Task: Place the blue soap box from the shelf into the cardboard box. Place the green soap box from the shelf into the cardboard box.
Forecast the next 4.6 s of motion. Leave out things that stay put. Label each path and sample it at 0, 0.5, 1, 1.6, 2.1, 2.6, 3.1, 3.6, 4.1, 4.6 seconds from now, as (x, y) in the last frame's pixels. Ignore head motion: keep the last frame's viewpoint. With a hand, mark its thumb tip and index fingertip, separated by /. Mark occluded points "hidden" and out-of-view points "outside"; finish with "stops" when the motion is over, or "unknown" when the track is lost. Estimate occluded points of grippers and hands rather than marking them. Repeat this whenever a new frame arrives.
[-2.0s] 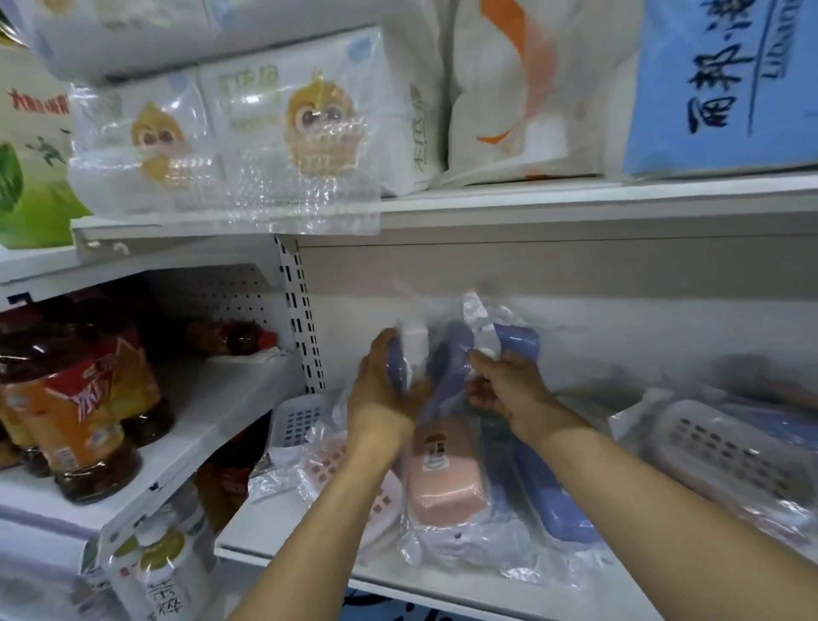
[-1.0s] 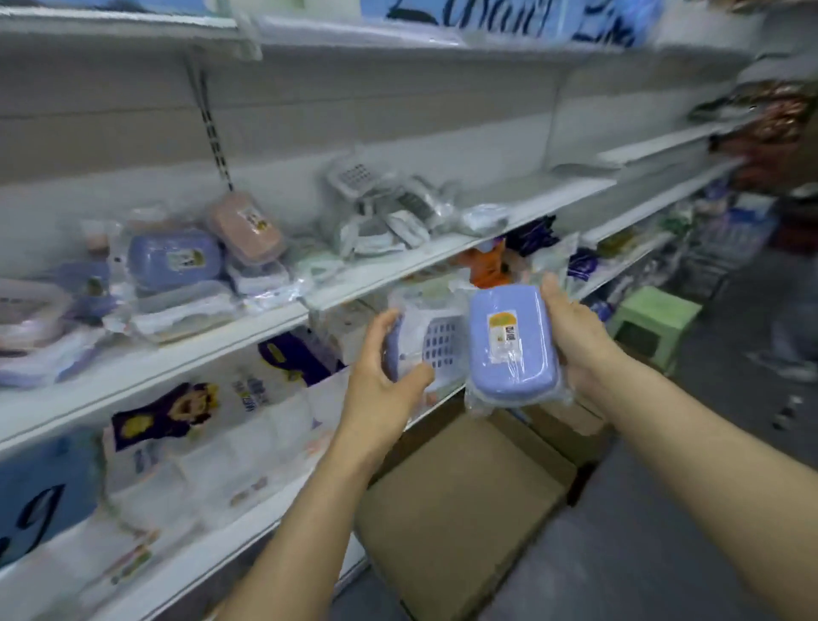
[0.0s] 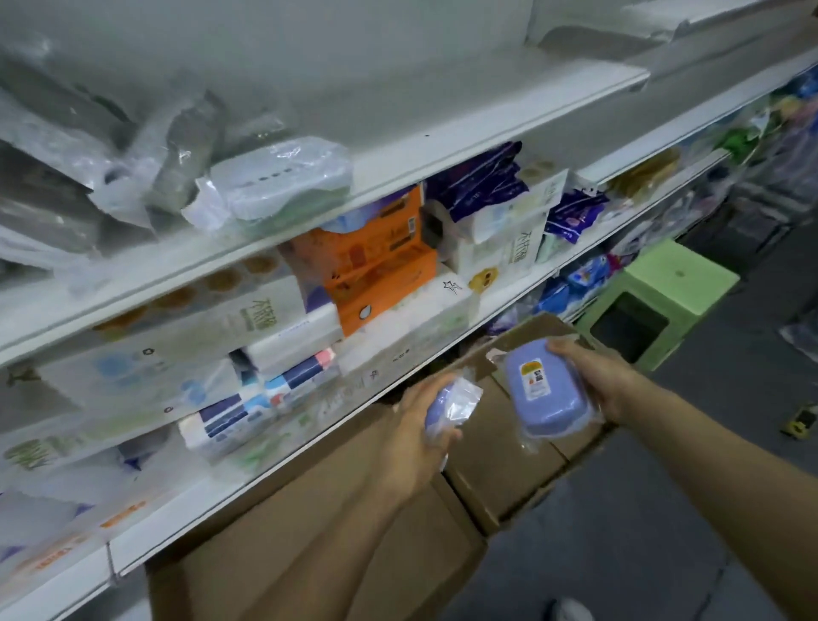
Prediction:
blue soap box: (449, 406) (475, 407) (452, 434) (495, 401) (495, 401) hidden hidden hidden hidden hidden
blue soap box: (546, 387) (524, 393) (486, 415) (536, 377) hidden hidden hidden hidden hidden hidden
green soap box: hidden hidden hidden (245, 125) (245, 125) (245, 125) (264, 113) (263, 15) hidden hidden
green soap box: (279, 182) (279, 182) (279, 182) (279, 182) (279, 182) (277, 186) (404, 77) outside outside hidden
left hand: (454, 432)/(455, 377) (486, 420)/(477, 392) (470, 454)/(454, 429) (489, 361)/(452, 344) (388, 236)/(338, 189) (238, 75)/(205, 23) (247, 94)/(252, 111) (171, 17)/outside unknown
right hand: (540, 346)/(545, 361) (510, 371)/(516, 377) (486, 412)/(483, 407) (502, 344)/(481, 325) (444, 213)/(418, 176) (330, 213)/(278, 161) (415, 104)/(425, 79) outside outside unknown

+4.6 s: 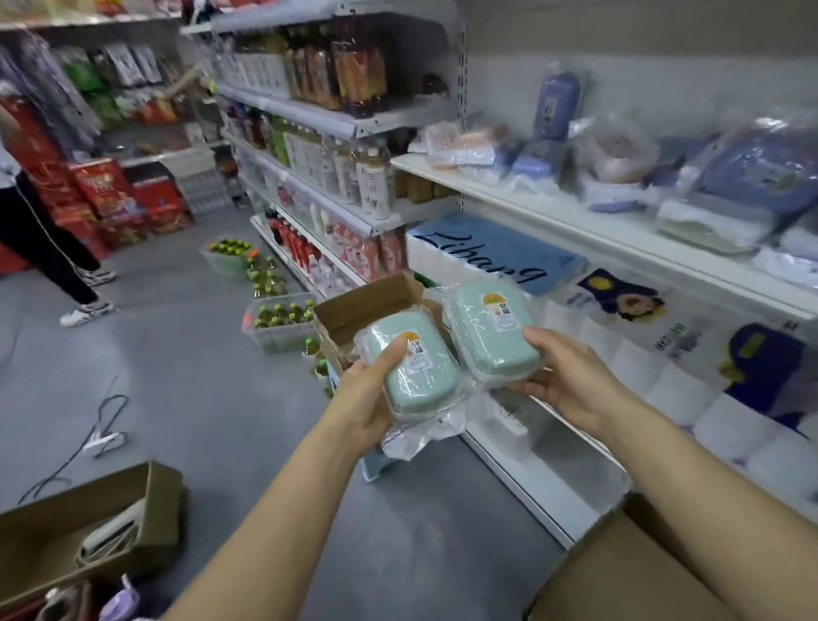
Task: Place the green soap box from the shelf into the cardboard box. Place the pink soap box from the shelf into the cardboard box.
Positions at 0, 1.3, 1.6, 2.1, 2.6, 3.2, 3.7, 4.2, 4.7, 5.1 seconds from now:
green soap box: (412, 362) (374, 331) (377, 332) (375, 327) (375, 327) (375, 327) (375, 327) (375, 327) hidden hidden
green soap box: (493, 329) (399, 321) (401, 317) (405, 319) (405, 319) (405, 319) (405, 319) (405, 319) hidden hidden
pink soap box: hidden hidden hidden (444, 147) (444, 147) (449, 133) (485, 128) (668, 348) (667, 513) (639, 567)
pink soap box: hidden hidden hidden hidden (452, 113) (486, 113) (514, 104) (743, 320) (777, 579) outside
left hand: (408, 347)/(413, 348) (369, 320)/(360, 334) (377, 328)/(371, 334) (367, 233)/(365, 226) (404, 134)/(408, 117) (438, 132)/(446, 129) (461, 99)/(482, 113) (662, 309)/(671, 327) (714, 505)/(668, 507) (664, 572)/(622, 531)
right hand: (518, 334)/(511, 336) (407, 312)/(414, 311) (401, 318)/(405, 318) (385, 234)/(384, 226) (419, 140)/(420, 134) (479, 115)/(506, 108) (505, 123)/(542, 106) (735, 320)/(758, 323) (796, 567)/(779, 587) (699, 608)/outside

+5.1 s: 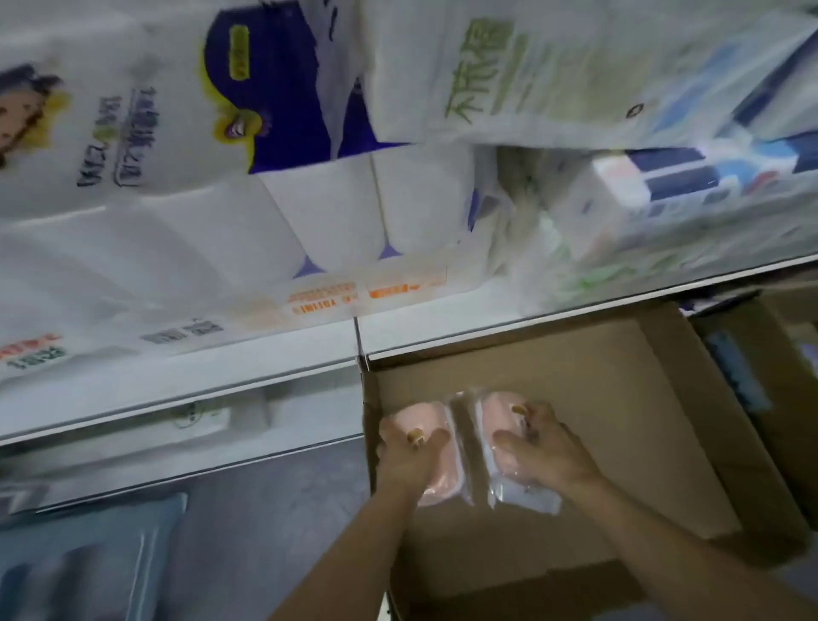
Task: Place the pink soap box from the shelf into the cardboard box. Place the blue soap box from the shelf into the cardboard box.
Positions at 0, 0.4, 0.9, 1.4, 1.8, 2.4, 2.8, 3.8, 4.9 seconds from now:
pink soap box: (427, 448) (423, 421) stops
pink soap box: (511, 438) (481, 419) stops
left hand: (444, 427)/(387, 420) (429, 441)/(412, 409) (423, 436)/(402, 408) unknown
right hand: (493, 437)/(519, 412) (473, 435)/(483, 410) (489, 418)/(492, 393) unknown

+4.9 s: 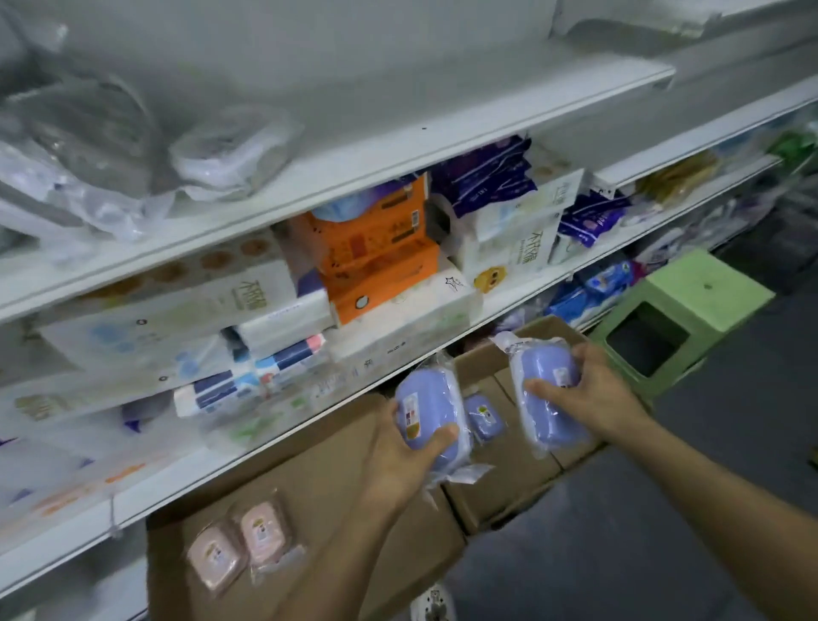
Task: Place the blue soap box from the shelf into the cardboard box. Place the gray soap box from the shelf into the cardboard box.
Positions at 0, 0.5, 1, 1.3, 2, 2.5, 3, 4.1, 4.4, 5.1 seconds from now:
blue soap box: (432, 416) (472, 411) (449, 425) (451, 417) (450, 435) stops
blue soap box: (550, 392) (532, 391) (485, 417) (486, 411) stops
gray soap box: hidden hidden hidden hidden hidden hidden outside (117, 163) (122, 362) (264, 520)
gray soap box: (233, 151) (233, 151) (233, 151) (233, 151) (233, 151) (233, 151) (232, 155) (311, 204) (292, 310) (328, 453)
left hand: (460, 424)/(412, 403) (494, 399)/(447, 413) (474, 434)/(441, 421) (474, 421)/(442, 412) (476, 286)/(445, 263) (319, 242)/(275, 213) (122, 150)/(21, 84) (182, 218)/(121, 198) (196, 382)/(142, 374) (288, 521)/(264, 528)
right hand: (527, 383)/(570, 361) (511, 379)/(526, 372) (485, 415)/(486, 391) (493, 403)/(486, 385) (491, 260)/(466, 248) (371, 202)/(340, 180) (256, 158)/(233, 141) (330, 160)/(320, 158) (297, 229)/(269, 278) (307, 467)/(327, 443)

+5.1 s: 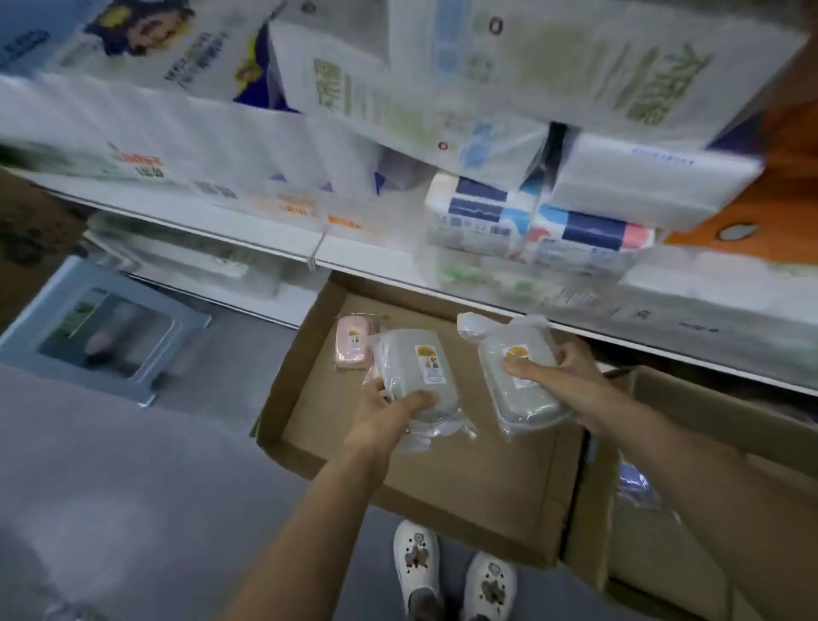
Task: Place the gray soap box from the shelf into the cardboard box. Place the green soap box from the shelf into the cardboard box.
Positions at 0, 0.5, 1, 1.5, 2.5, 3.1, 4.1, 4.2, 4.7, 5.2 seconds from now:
gray soap box: (417, 373) (458, 434) (486, 449) (484, 457) (484, 457) (484, 457) (484, 457) (484, 457) (484, 457) hidden
gray soap box: (523, 374) (505, 405) (515, 413) stops
gray soap box: outside outside outside outside outside outside (424, 205) (416, 255) (513, 403) (486, 444)
green soap box: outside outside outside outside outside outside (187, 190) (250, 256) (363, 388) (397, 431)
left hand: (437, 398)/(410, 378) (479, 451)/(467, 452) (490, 452)/(473, 451) (481, 358)/(457, 308) outside outside (115, 201)/(132, 183) (196, 265)/(207, 244) (338, 394)/(337, 389) (373, 431)/(381, 436)
right hand: (495, 369)/(522, 359) (488, 402)/(512, 381) (515, 407)/(519, 388) (530, 360)/(523, 323) outside outside (343, 300)/(419, 70) (365, 359)/(417, 158) (494, 453)/(532, 375) (482, 489)/(489, 427)

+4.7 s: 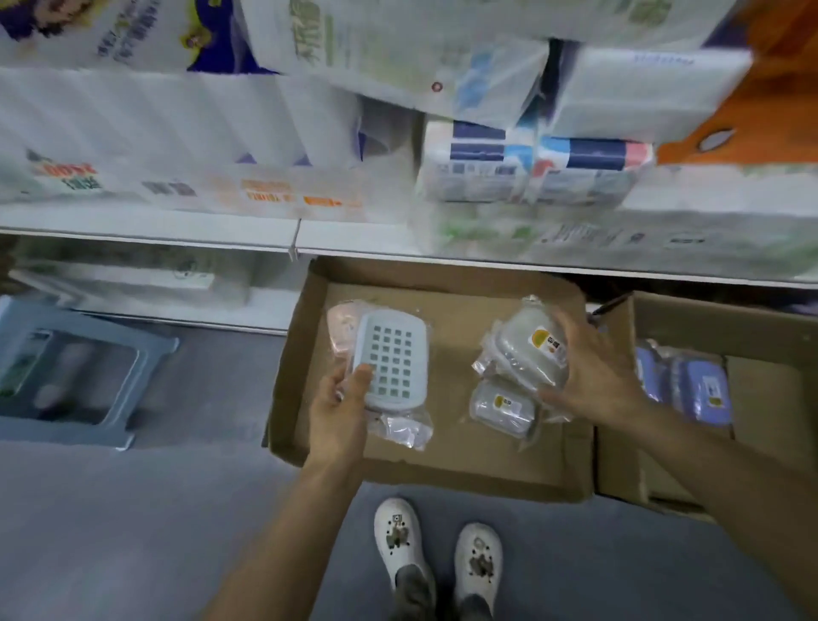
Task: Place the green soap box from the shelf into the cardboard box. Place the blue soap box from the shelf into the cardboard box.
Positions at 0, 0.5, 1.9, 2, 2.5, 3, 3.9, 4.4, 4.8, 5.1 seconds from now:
gray soap box: (532, 347) (500, 399) hidden hidden hidden hidden hidden hidden hidden hidden
green soap box: (391, 359) (421, 403) outside outside outside outside outside hidden hidden hidden
left hand: (368, 369)/(363, 365) (397, 407)/(404, 411) outside outside outside outside outside outside outside outside
right hand: (533, 394)/(551, 312) (510, 441)/(504, 381) outside outside outside outside outside outside outside outside

